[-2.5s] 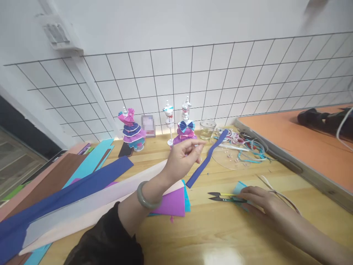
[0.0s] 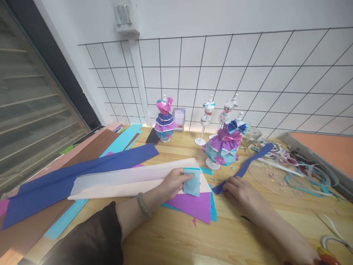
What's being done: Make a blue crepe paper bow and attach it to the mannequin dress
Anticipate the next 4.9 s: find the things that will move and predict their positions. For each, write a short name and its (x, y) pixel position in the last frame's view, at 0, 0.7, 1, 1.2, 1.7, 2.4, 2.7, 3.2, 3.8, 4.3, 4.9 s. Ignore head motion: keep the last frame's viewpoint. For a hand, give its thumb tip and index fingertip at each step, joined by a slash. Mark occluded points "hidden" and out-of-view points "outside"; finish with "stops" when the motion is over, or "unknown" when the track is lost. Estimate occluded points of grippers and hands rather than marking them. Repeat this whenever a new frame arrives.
small light blue crepe paper piece: (192, 181) (190, 178) (190, 175) (190, 173) (190, 171) (195, 174) (199, 174) (200, 174) (201, 176) (200, 175) (196, 173)
narrow dark blue crepe paper strip: (244, 166) (240, 174) (232, 174) (232, 176) (219, 214) (214, 222) (214, 223) (214, 223) (215, 224) (215, 223) (213, 218)
left hand: (198, 175)/(199, 176) (194, 171)/(197, 172) (191, 167)/(194, 169) (190, 165)/(193, 167) (189, 164)/(193, 167) (198, 173)/(202, 177) (200, 174)/(204, 180) (198, 172)/(203, 182) (203, 178)/(209, 180) (203, 177)/(208, 180) (196, 168)/(202, 168)
right hand: (225, 190)/(225, 195) (208, 185)/(211, 190) (204, 185)/(204, 189) (207, 185)/(207, 189) (203, 191)/(198, 194) (202, 193)/(199, 202) (203, 185)/(202, 191) (203, 184)/(204, 193) (204, 184)/(203, 192) (205, 184)/(202, 191) (201, 187)/(204, 174)

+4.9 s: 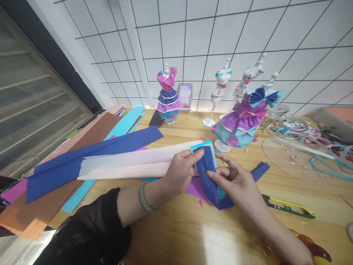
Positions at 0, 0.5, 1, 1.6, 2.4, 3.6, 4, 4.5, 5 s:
narrow dark blue crepe paper strip: (221, 202) (222, 203) (220, 202) (223, 204) (221, 203) (220, 202) (219, 202) (219, 203) (229, 198)
left hand: (204, 150)/(211, 150) (203, 151)/(210, 150) (203, 150)/(209, 150) (202, 150)/(206, 151) (200, 147)/(204, 149) (199, 147)/(203, 149) (199, 147)/(201, 150) (202, 148)/(203, 150) (200, 149)/(201, 152)
right hand: (209, 171)/(212, 156) (206, 174)/(209, 178) (206, 174)/(208, 177) (207, 172)/(208, 178) (205, 174)/(206, 177) (204, 175)/(209, 185) (203, 177)/(204, 183) (203, 177)/(202, 173) (213, 172)/(214, 174)

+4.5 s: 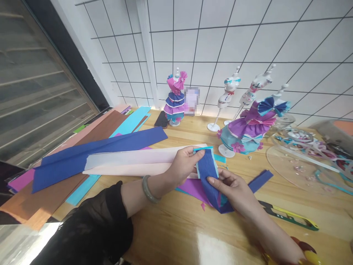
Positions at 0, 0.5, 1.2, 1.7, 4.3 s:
yellow and black thread snips: (288, 215) (288, 215) (288, 215) (288, 215) (276, 216)
small light blue crepe paper piece: (205, 161) (210, 162) (214, 169) (212, 167) (195, 159)
narrow dark blue crepe paper strip: (223, 206) (234, 203) (239, 199) (240, 200) (246, 173)
left hand: (209, 151)/(209, 154) (206, 152)/(207, 156) (214, 167)/(214, 164) (213, 163)/(208, 160) (207, 162)/(203, 155)
right hand: (209, 180)/(206, 176) (218, 176)/(218, 178) (223, 175)/(230, 177) (223, 175)/(227, 173) (294, 237)/(273, 215)

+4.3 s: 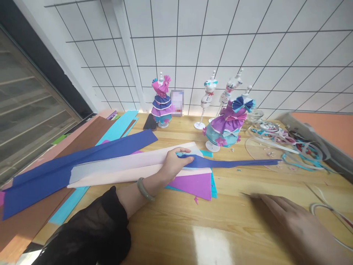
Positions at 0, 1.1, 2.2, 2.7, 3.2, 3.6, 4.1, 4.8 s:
yellow and black thread snips: (255, 197) (209, 188) (208, 183) (208, 182) (209, 183) (210, 183) (210, 184) (214, 183)
small light blue crepe paper piece: (185, 158) (188, 161) (189, 162) (190, 162) (191, 162) (189, 161) (190, 160) (194, 168)
narrow dark blue crepe paper strip: (229, 163) (226, 160) (227, 159) (228, 156) (226, 153) (226, 154) (227, 154) (231, 154)
left hand: (196, 159)/(191, 152) (198, 157)/(192, 152) (198, 157)/(192, 154) (199, 158)/(192, 154) (200, 159)/(194, 155) (197, 157)/(191, 153) (198, 156)/(192, 152) (202, 164)/(197, 160)
right hand: (271, 212)/(254, 197) (209, 172)/(198, 178) (207, 168)/(200, 175) (207, 168)/(200, 175) (208, 168)/(204, 182) (207, 168)/(198, 175) (209, 168)/(198, 176) (212, 168)/(208, 184)

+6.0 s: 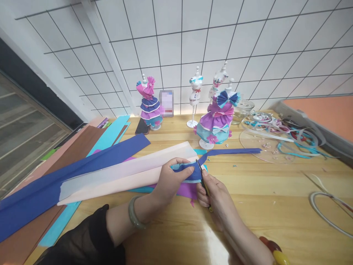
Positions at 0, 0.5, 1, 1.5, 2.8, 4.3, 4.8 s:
yellow and black thread snips: (205, 184) (218, 167) (246, 177) (261, 181) stops
small light blue crepe paper piece: (187, 173) (186, 170) (188, 173) (191, 175) (194, 168) (192, 163) (190, 164)
left hand: (194, 168)/(190, 165) (191, 165)/(187, 161) (196, 168)/(192, 161) (198, 171)/(196, 162) (190, 161)/(187, 152) (198, 173)/(198, 172) (193, 165)/(197, 165)
right hand: (204, 169)/(203, 187) (219, 168)/(215, 169) (237, 176)/(236, 168) (199, 174)/(199, 171) (204, 171)/(207, 171) (199, 172)/(202, 171) (199, 172)/(200, 170)

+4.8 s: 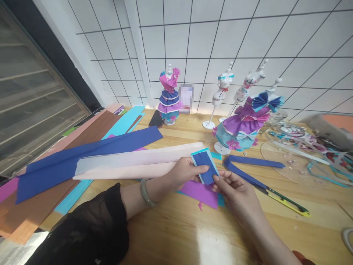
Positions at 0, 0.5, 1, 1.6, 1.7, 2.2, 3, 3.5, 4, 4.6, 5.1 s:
small light blue crepe paper piece: (205, 166) (204, 166) (204, 167) (204, 167) (204, 168) (204, 168) (205, 168) (204, 169) (212, 164) stops
small dark blue crepe paper rectangle: (206, 167) (205, 167) (204, 167) (204, 168) (204, 169) (204, 169) (204, 168) (204, 169) (213, 163) stops
left hand: (211, 168)/(213, 168) (211, 166)/(211, 166) (211, 167)/(209, 167) (209, 166)/(208, 169) (210, 167)/(208, 170) (209, 167)/(208, 171) (211, 169)/(210, 174) (211, 169)/(207, 175) (208, 162)/(201, 152) (214, 173)/(213, 175) (211, 171)/(210, 174)
right hand: (214, 176)/(215, 174) (212, 178)/(214, 173) (213, 179)/(215, 171) (213, 179)/(213, 169) (213, 180)/(214, 169) (211, 185)/(209, 178) (212, 187)/(208, 182) (211, 188)/(207, 185) (217, 177)/(214, 174) stops

